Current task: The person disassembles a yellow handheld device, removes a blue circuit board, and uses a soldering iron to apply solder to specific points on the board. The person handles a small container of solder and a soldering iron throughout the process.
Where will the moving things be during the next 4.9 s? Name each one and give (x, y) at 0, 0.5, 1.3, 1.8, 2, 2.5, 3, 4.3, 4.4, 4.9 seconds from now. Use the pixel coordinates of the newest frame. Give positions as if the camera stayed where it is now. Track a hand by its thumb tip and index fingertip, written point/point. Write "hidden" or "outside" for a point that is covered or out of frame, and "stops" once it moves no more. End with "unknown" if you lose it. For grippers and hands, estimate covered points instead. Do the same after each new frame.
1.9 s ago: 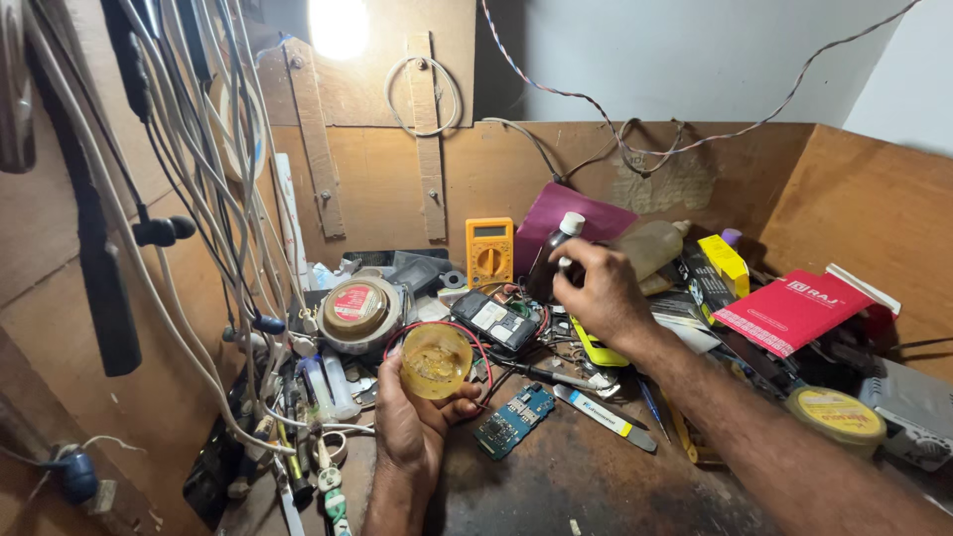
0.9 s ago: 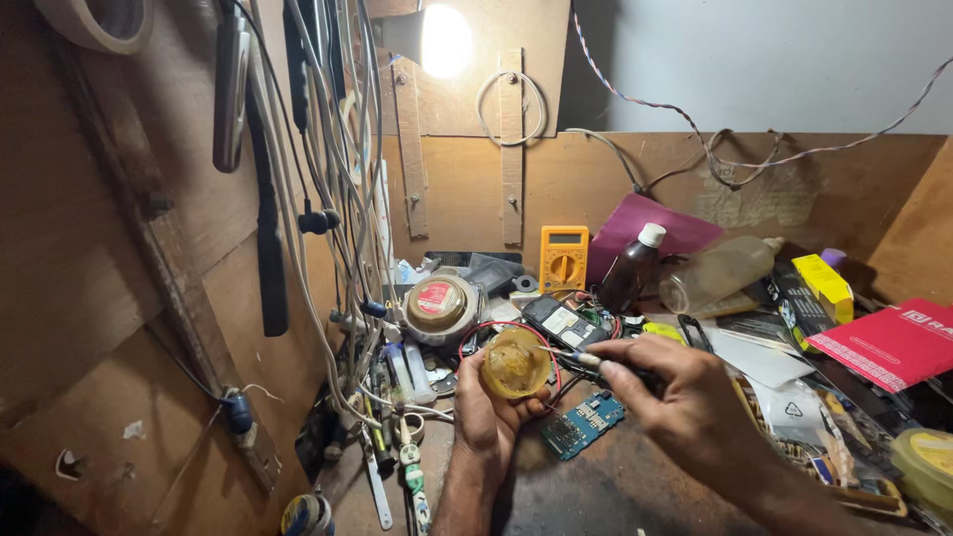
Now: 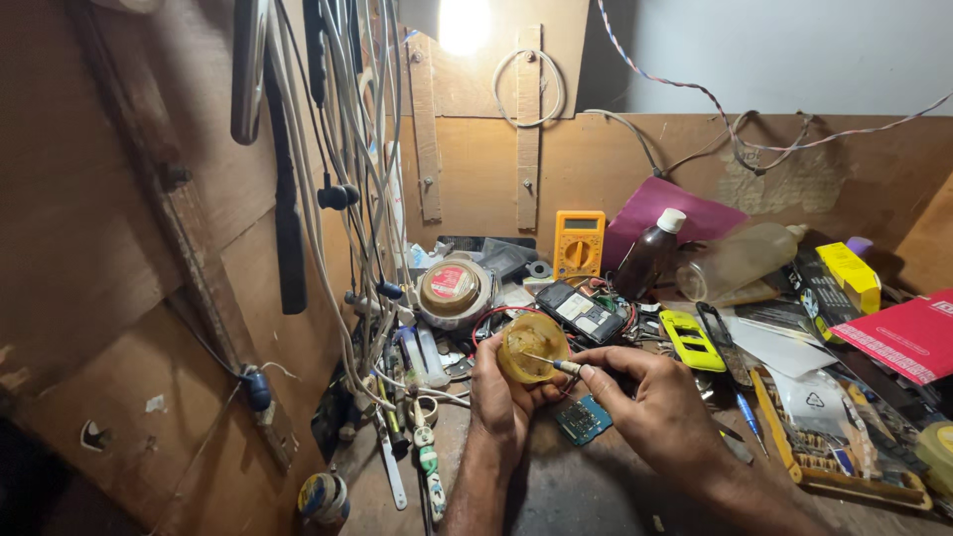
yellow translucent flux tub: (532, 348) (533, 350) (535, 350) (536, 350) (536, 350) (535, 347) (506, 330) (538, 317) stops
thin precision screwdriver with dark handle: (587, 372) (614, 368) (592, 365) (593, 375) (602, 364) (632, 360) (675, 394) (678, 417) (678, 418) (670, 421)
blue circuit board: (585, 420) (585, 420) (585, 420) (585, 420) (585, 420) (585, 420) (585, 420) (585, 420) (585, 420) (604, 409)
left hand: (495, 334)/(543, 333) (496, 335)/(545, 334) (500, 335)/(548, 335) (501, 334)/(546, 332) (501, 334)/(545, 332) (495, 331)/(522, 311) (535, 329)/(502, 314) (562, 338)/(506, 300) (556, 351)/(508, 304) (582, 430)/(558, 373)
right hand: (588, 377)/(580, 361) (641, 370)/(617, 365) (589, 356)/(574, 360) (586, 369)/(579, 372) (597, 357)/(589, 355) (651, 353)/(631, 354) (690, 414)/(675, 393) (673, 413)/(668, 401) (671, 414)/(667, 401) (671, 418)/(664, 412)

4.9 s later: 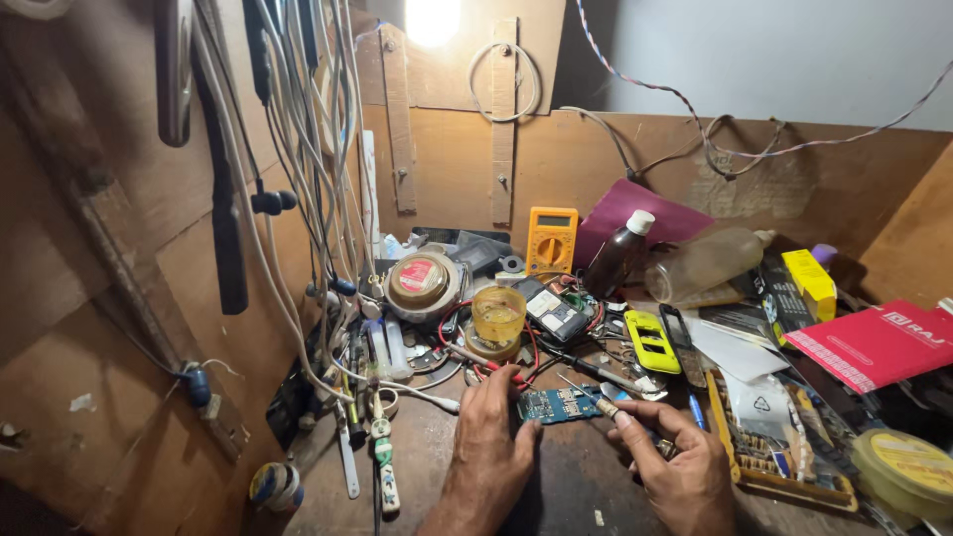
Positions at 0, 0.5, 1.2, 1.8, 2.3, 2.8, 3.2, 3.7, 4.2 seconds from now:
thin precision screwdriver with dark handle: (621, 417) (621, 417) (615, 436) (611, 444) (611, 444) (606, 446) stops
right hand: (621, 415)/(617, 408) (625, 420)/(619, 406) (614, 440)/(613, 423) (602, 443)/(607, 429) (603, 447)/(608, 429) (601, 455)/(601, 432) (599, 456)/(596, 431) (605, 452)/(604, 430) (602, 461)/(598, 435)

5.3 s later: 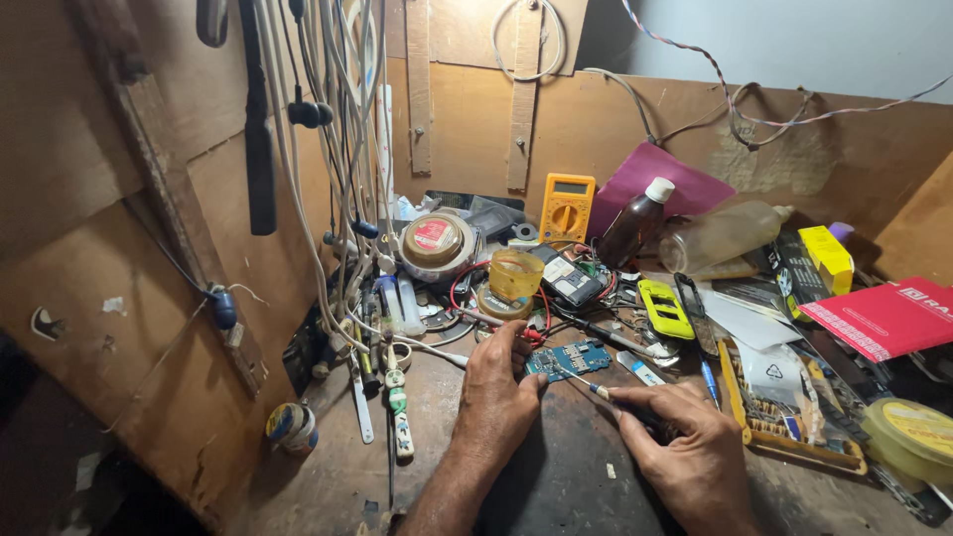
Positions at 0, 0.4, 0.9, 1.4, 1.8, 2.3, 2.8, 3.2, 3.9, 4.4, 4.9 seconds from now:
right hand: (621, 419)/(618, 391) (622, 418)/(620, 391) (623, 419)/(616, 393) (625, 425)/(616, 393) (628, 424)/(619, 395) (622, 420)/(615, 395) (625, 425)/(618, 400) (619, 423)/(612, 398) (621, 438)/(613, 413) (618, 430)/(611, 404) (617, 423)/(616, 401)

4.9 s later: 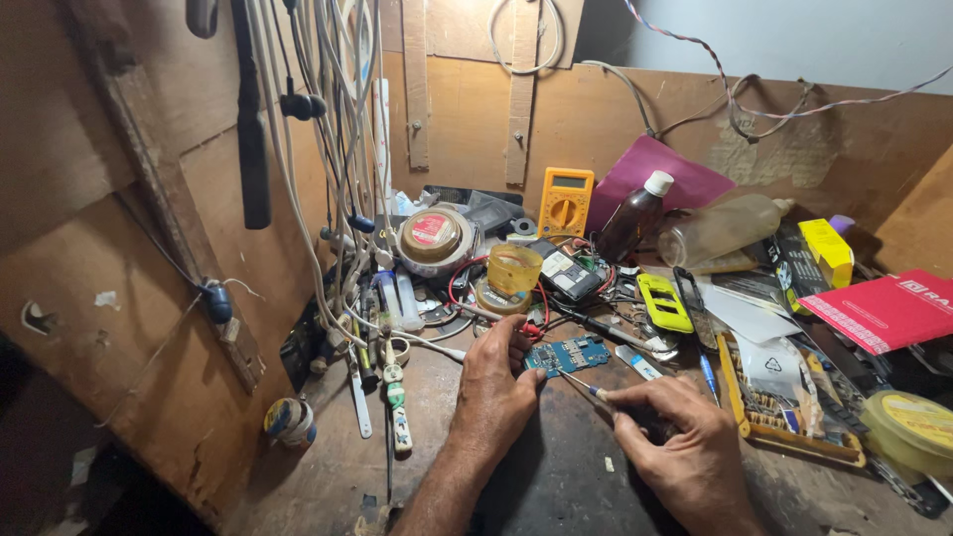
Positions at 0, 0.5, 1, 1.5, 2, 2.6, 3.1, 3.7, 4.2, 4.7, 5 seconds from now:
thin precision screwdriver with dark handle: (614, 402) (622, 393) (619, 398) (616, 400) (618, 396) (621, 403) (618, 405) (640, 386) (650, 388) (767, 397) (750, 404)
left hand: (541, 373)/(523, 320) (542, 372)/(522, 320) (542, 375)/(522, 320) (542, 374)/(522, 319) (541, 374)/(523, 322) (541, 374)/(522, 322) (538, 373)/(522, 320) (538, 372)/(522, 324) (545, 363)/(527, 318) (568, 390)/(558, 335) (568, 396)/(554, 342)
right hand: (616, 418)/(614, 396) (625, 405)/(623, 382) (617, 410)/(614, 386) (613, 412)/(608, 385) (614, 409)/(612, 384) (617, 412)/(618, 387) (615, 413)/(619, 389) (637, 388)/(644, 366) (649, 394)/(651, 365) (768, 399)/(784, 400) (750, 402)/(765, 402)

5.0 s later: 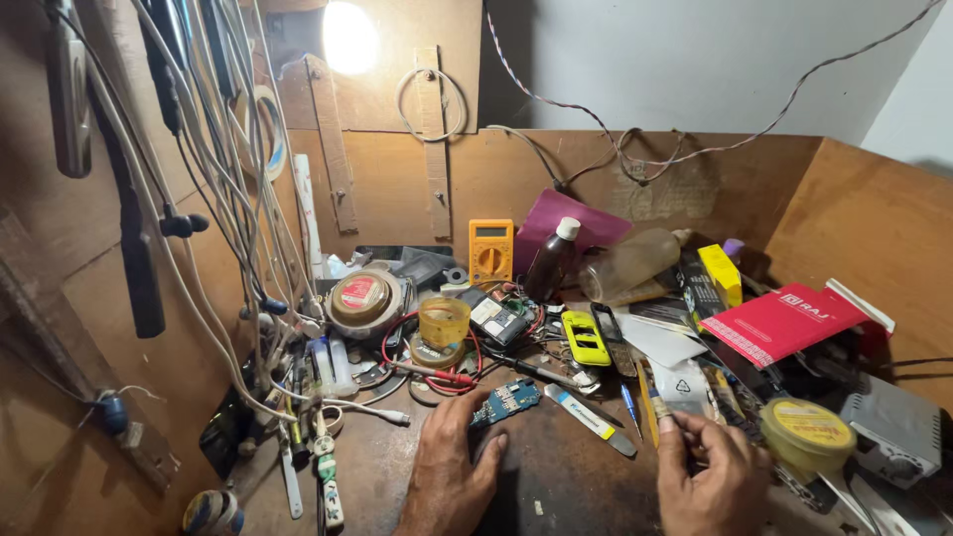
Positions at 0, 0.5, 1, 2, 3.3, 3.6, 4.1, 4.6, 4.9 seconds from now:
thin precision screwdriver with dark handle: (667, 423) (574, 386) (552, 377) stops
small solder paste jar: (214, 515) (214, 515) (214, 515) (214, 515) hidden hidden hidden (432, 425) (430, 426)
left hand: (501, 440)/(484, 388) (459, 412)/(441, 370) (450, 395)/(428, 355) (423, 385)/(384, 345) outside/(228, 507) outside/(240, 506) (392, 429)/(377, 428) (411, 397)/(421, 387) (385, 386)/(404, 360)
right hand: (666, 422)/(679, 420) (566, 380)/(575, 367) (545, 379)/(557, 360) stops

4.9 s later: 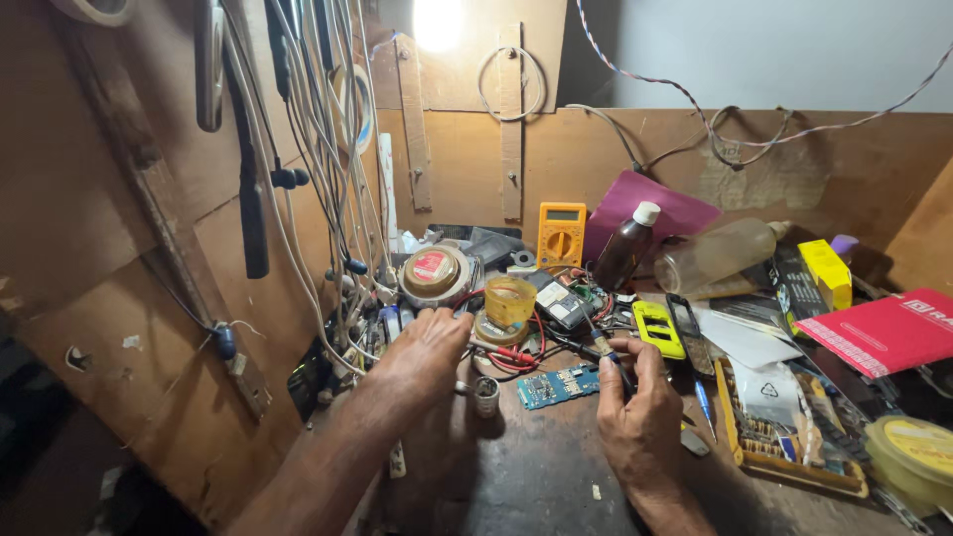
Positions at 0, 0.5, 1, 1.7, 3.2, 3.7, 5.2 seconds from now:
thin precision screwdriver with dark handle: (612, 359) (603, 362) (580, 390) (562, 402) (573, 393) (596, 377) (618, 379)
small solder paste jar: (485, 396) (484, 389) (509, 362) (510, 364) (510, 361) (505, 352) (478, 377)
left hand: (444, 353)/(464, 330) (485, 410)/(471, 371) (499, 372)/(504, 343) (494, 371)/(511, 332) (491, 366)/(502, 338) (495, 372)/(492, 340) (557, 403)/(546, 335)
right hand: (606, 358)/(616, 341) (593, 360)/(605, 343) (576, 395)/(584, 375) (552, 404)/(553, 384) (562, 395)/(565, 382) (606, 376)/(599, 377) (605, 374)/(615, 354)

